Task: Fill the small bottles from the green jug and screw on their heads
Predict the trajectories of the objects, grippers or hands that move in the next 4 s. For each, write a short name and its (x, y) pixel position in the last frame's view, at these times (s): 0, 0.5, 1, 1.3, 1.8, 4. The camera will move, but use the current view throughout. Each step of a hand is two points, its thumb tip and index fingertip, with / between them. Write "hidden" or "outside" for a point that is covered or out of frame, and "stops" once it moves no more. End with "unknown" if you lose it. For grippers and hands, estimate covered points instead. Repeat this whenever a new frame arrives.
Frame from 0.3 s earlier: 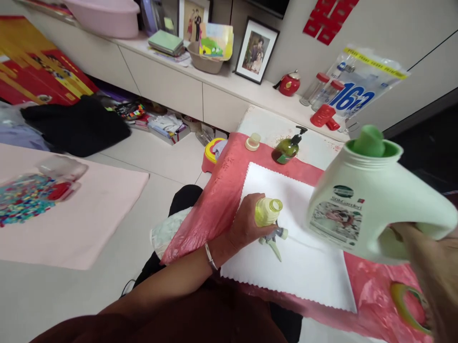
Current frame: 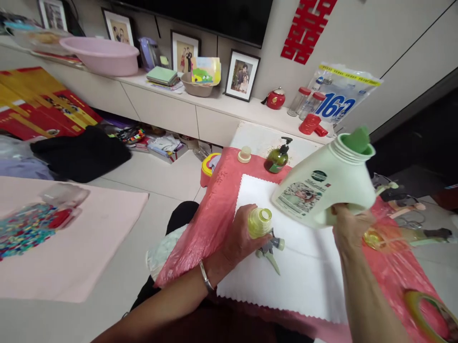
pale green detergent jug: (326, 186) (313, 183) (318, 188) stops
grey and green trigger spray head: (270, 248) (270, 248) (272, 246) (284, 245) (417, 253) (278, 220)
right hand: (333, 197)/(338, 206) (316, 203)/(320, 200) (283, 250)/(276, 238) (295, 248)/(290, 238) (396, 244)/(416, 226) (267, 219)/(267, 206)

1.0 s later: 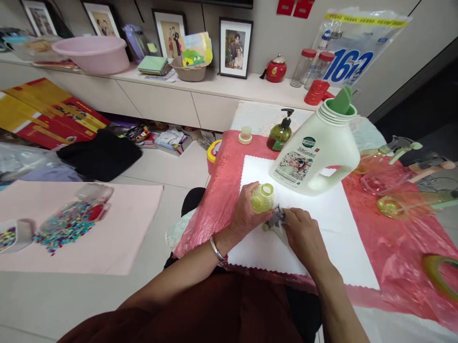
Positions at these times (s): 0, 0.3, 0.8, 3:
grey and green trigger spray head: (276, 219) (288, 217) (422, 200) (277, 192)
right hand: (288, 222)/(281, 212) (299, 219)/(295, 210) (402, 198)/(428, 175) (267, 193)/(267, 181)

